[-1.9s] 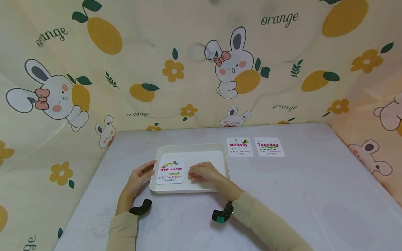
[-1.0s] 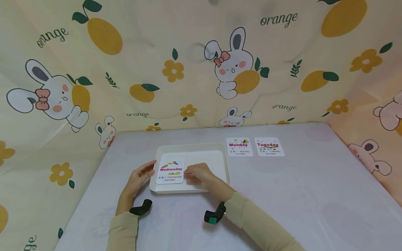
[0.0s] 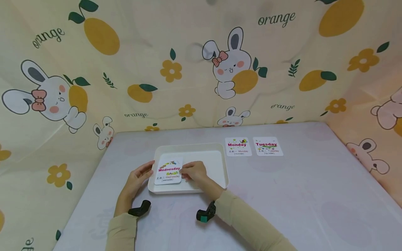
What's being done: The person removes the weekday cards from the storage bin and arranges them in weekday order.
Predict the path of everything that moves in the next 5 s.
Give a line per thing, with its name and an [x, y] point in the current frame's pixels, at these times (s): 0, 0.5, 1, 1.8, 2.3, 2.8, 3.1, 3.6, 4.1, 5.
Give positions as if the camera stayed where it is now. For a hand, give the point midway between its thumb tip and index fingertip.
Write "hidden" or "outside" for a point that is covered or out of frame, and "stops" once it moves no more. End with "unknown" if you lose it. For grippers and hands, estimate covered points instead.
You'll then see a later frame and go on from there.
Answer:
Wednesday card: [168, 171] [169, 171] [170, 170] [169, 171] [171, 170] [174, 168] [176, 168] [180, 165] [187, 167] [200, 164]
right hand: [185, 170] [184, 170] [185, 168] [184, 168] [187, 166] [190, 165] [191, 165] [196, 163] [203, 164] [217, 161]

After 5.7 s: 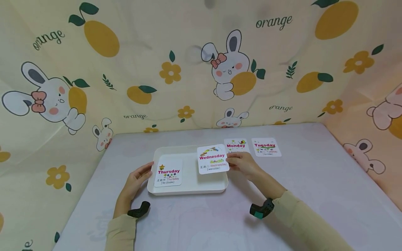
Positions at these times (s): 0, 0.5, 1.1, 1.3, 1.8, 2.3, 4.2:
Wednesday card: [212, 159] [223, 155] [239, 148] [244, 146] [258, 142] [268, 140] hidden
right hand: [229, 157] [240, 154] [255, 147] [261, 146] [275, 143] [285, 142] unknown

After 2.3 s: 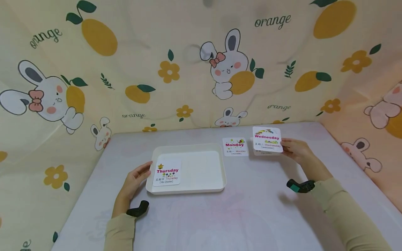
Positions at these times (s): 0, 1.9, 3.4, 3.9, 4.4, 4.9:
Wednesday card: [267, 139] hidden hidden [295, 145] stops

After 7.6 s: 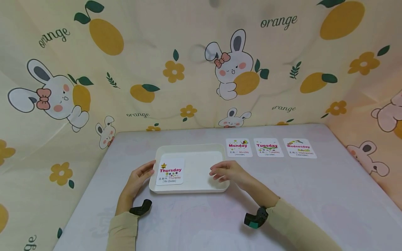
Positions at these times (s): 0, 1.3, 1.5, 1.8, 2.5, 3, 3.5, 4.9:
right hand: [216, 170] [192, 173] [191, 172] [189, 172] [188, 170] [185, 171] [185, 171] [192, 168]

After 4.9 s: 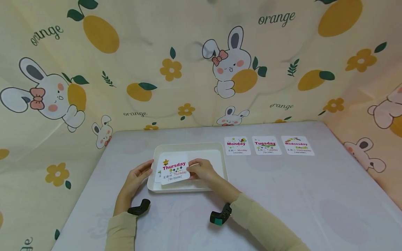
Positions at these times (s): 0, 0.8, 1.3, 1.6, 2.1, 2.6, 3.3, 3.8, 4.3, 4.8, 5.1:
Thursday card: [175, 168] [187, 166] [195, 165] [200, 164] [211, 163] [223, 163] [235, 165] [241, 169] [244, 173] stops
right hand: [190, 167] [204, 165] [212, 165] [217, 165] [229, 164] [240, 165] [251, 166] [257, 170] [260, 174] stops

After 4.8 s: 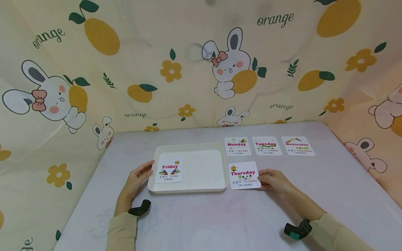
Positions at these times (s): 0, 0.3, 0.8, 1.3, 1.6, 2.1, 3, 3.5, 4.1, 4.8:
right hand: [260, 176] [259, 177] [260, 178] [261, 179] [257, 177] [248, 175] [223, 173] [209, 171] [197, 171] [190, 170]

